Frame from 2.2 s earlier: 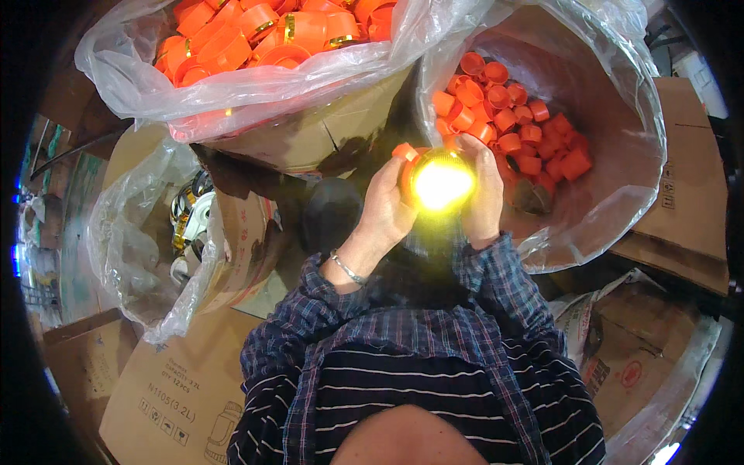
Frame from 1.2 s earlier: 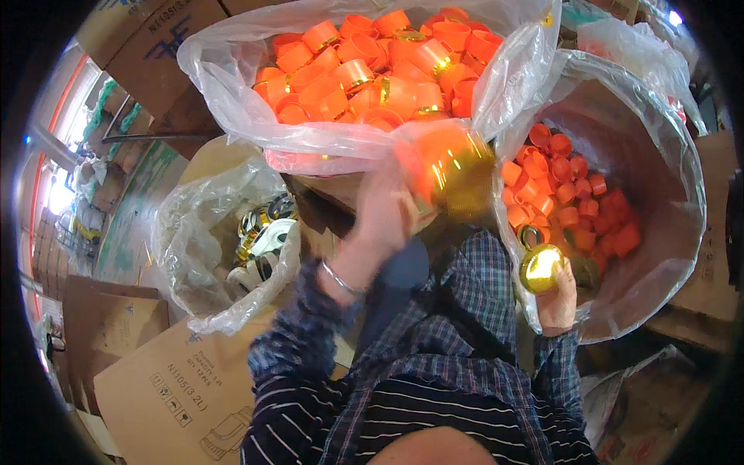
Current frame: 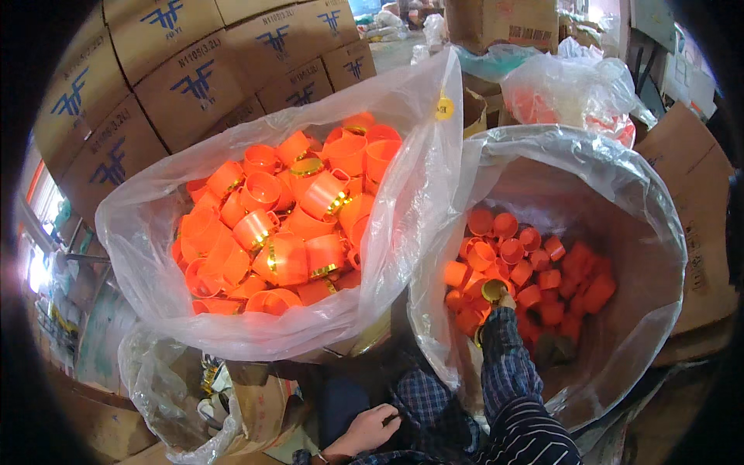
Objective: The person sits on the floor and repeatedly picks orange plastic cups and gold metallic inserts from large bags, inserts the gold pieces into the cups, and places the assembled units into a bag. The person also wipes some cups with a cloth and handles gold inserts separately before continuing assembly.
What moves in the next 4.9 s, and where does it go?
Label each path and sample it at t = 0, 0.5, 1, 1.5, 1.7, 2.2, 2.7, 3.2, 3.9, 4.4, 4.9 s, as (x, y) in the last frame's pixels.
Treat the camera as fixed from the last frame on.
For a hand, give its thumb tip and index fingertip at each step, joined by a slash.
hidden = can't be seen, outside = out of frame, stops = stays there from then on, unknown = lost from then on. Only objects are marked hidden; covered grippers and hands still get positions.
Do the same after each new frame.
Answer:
orange plastic cup: hidden (425, 409) (384, 416) (379, 416) (381, 402) (393, 389) (396, 392) (394, 396) (338, 366) hidden hidden
gold metal insert: (494, 291) (455, 428) (408, 419) (396, 418) (401, 412) (416, 394) (416, 396) (417, 398) (381, 383) hidden hidden
left hand: (400, 417)/(396, 413) (390, 391)/(422, 383) (386, 409)/(387, 396) (365, 400)/(382, 396) (382, 419)/(383, 407) (387, 402)/(386, 396) (393, 409)/(394, 398) (376, 386)/(394, 382) (329, 377)/(311, 357) (385, 417)/(390, 401) (385, 412)/(385, 404)
right hand: (500, 287)/(497, 286) (472, 418)/(456, 402) (408, 412)/(412, 391) (382, 420)/(393, 396) (402, 388)/(402, 375) (421, 368)/(411, 357) (414, 384)/(421, 361) (404, 398)/(422, 374) (420, 399)/(436, 367) (504, 354)/(506, 349) (530, 319)/(535, 313)

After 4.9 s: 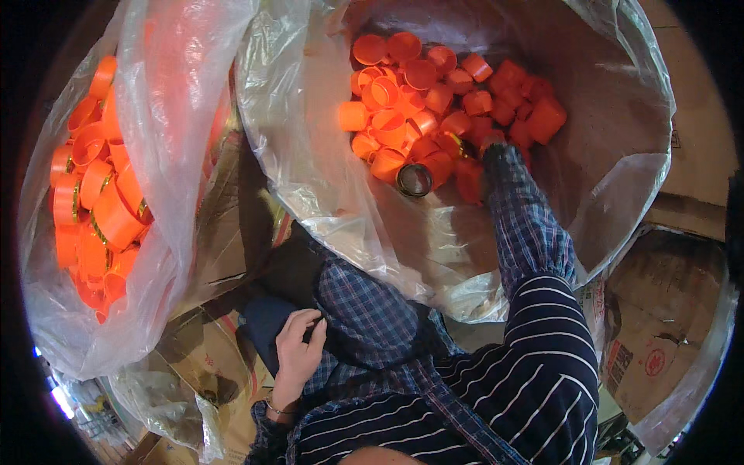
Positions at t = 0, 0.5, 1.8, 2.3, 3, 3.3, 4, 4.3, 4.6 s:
orange plastic cup: hidden (394, 274) (310, 329) (298, 329) hidden hidden hidden hidden hidden
gold metal insert: hidden (458, 281) hidden (322, 323) hidden hidden hidden hidden hidden
orange plastic cup: hidden hidden hidden hidden hidden hidden hidden (340, 318) (312, 326)
gold metal insert: hidden hidden hidden hidden hidden hidden (387, 159) (399, 331) (385, 316)
left hand: (320, 323)/(316, 313) (328, 307)/(334, 261) (312, 348)/(306, 333) (274, 333)/(291, 316) unknown
right hand: (466, 152)/(470, 144) (477, 277)/(441, 250) (326, 315)/(314, 286) (306, 323)/(302, 288) (404, 200)/(411, 192) (393, 187)/(412, 175) (386, 159)/(391, 156) (415, 326)/(375, 291) (384, 304)/(364, 271)

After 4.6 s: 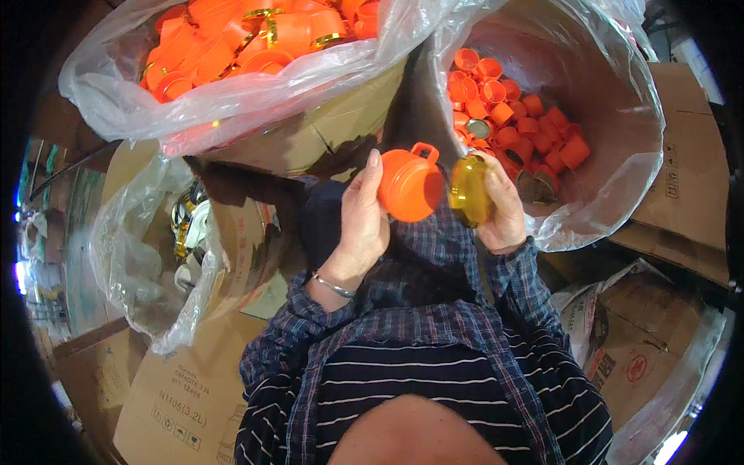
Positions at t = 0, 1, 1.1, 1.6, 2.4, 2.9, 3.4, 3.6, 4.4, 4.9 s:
orange plastic cup: (408, 184) (405, 176) (397, 179) (401, 197) (427, 194) (413, 188) (400, 172) (394, 182) hidden hidden
gold metal insert: (470, 191) (433, 173) (422, 175) (423, 203) (455, 205) (438, 193) (423, 184) (416, 179) hidden hidden
plastic-lined cardboard drum of plain orange cups: (546, 116) (546, 116) (546, 116) (546, 116) (546, 116) (546, 116) (546, 116) (546, 116) (553, 91) (529, 147)
left hand: (372, 158)/(400, 159) (395, 180)/(394, 186) (384, 168)/(392, 174) (389, 173)/(409, 170) (437, 242)/(418, 184) (422, 218)/(420, 194) (406, 186)/(403, 171) (373, 159)/(396, 157) outside (411, 165)/(414, 161)
right hand: (478, 172)/(464, 155) (418, 177)/(421, 150) (408, 182)/(413, 156) (426, 158)/(405, 161) (461, 158)/(424, 164) (438, 167)/(419, 157) (429, 158)/(410, 143) (416, 172)/(411, 147) (503, 161)/(531, 118) (463, 272)/(465, 255)

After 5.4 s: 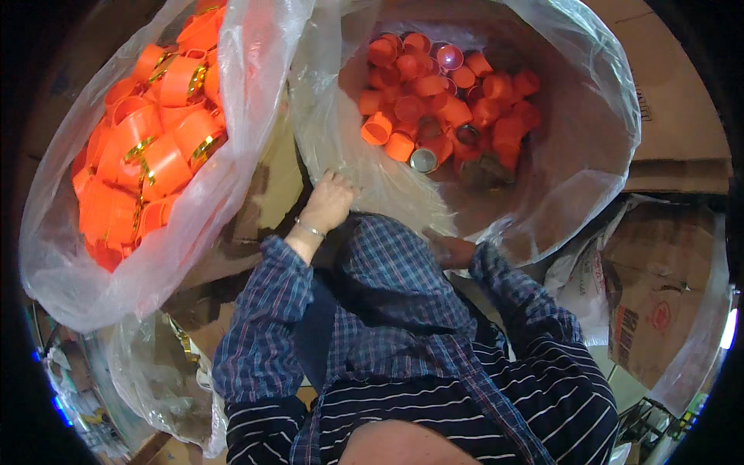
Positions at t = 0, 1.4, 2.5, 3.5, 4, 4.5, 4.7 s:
orange plastic cup: hidden (395, 183) (421, 248) (419, 242) (415, 246) (441, 236) (418, 256)
left hand: (344, 201)/(354, 194) (398, 182)/(389, 180) (408, 223)/(424, 214) (453, 282)/(417, 230) (414, 239)/(430, 217) (463, 285)/(454, 252) (422, 246)/(430, 229)
right hand: (443, 241)/(436, 231) (437, 141)/(438, 135) (427, 262)/(447, 216) (469, 195)/(432, 196) (463, 195)/(429, 194) (473, 219)/(457, 196) (442, 247)/(445, 213)

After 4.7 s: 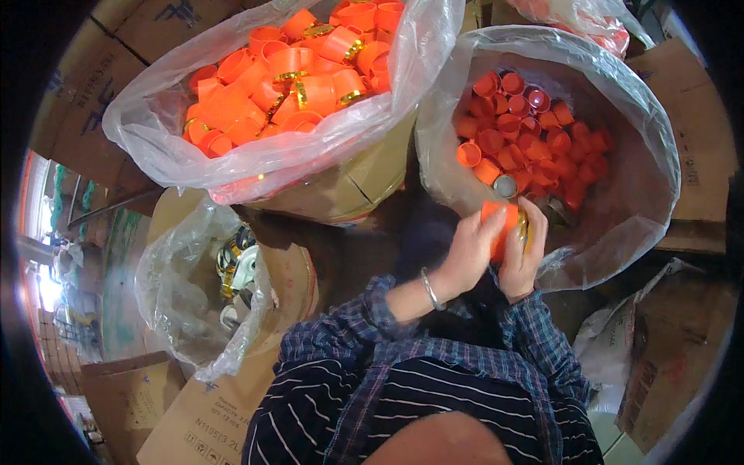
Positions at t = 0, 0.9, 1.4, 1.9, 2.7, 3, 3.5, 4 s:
orange plastic cup: (499, 229) (275, 21) hidden hidden hidden hidden hidden hidden
gold metal insert: (522, 230) (266, 34) (294, 59) stops
orange plastic cup: hidden hidden hidden (484, 176) (468, 181) (487, 185) (490, 222) (479, 228)
gold metal insert: (505, 186) (505, 186) (505, 186) (511, 171) (513, 230) (549, 206) (507, 229) (502, 224)
left hand: (505, 219)/(512, 213) (275, 37)/(263, 24) (473, 247)/(479, 236) (469, 192)/(474, 153) (466, 187)/(453, 169) (464, 163)/(472, 165) (482, 195)/(491, 201) (479, 205)/(490, 201)
right hand: (520, 224)/(526, 200) (518, 205)/(521, 194) (529, 192)/(536, 188) (504, 170)/(505, 184) (509, 223)/(513, 217) (545, 205)/(543, 196) (495, 235)/(517, 196) (510, 213)/(503, 196)

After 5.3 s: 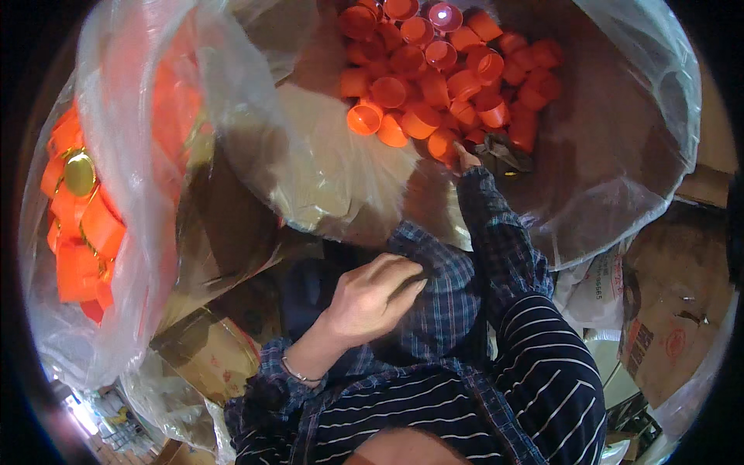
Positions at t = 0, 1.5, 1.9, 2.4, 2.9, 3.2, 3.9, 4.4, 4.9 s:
orange plastic cup: hidden (382, 327) (373, 330) (370, 333) (372, 307) (360, 357) (392, 336) (386, 332) (389, 252)
gold metal insert: hidden hidden (394, 335) (393, 341) (483, 301) (395, 370) (431, 326) (431, 322) (427, 225)
left hand: (421, 287)/(422, 275) (394, 348)/(358, 296) (377, 339)/(349, 289) (365, 339)/(356, 289) (342, 308)/(371, 279) (396, 345)/(408, 326) (379, 379)/(368, 332) (371, 342)/(393, 310) (372, 267)/(399, 231)
right hand: (453, 142)/(455, 151) (397, 352)/(404, 312) (392, 340)/(388, 308) (384, 355)/(383, 325) (485, 298)/(496, 293) (380, 396)/(389, 337) (418, 327)/(418, 270) (417, 322)/(417, 280) (423, 248)/(417, 196)

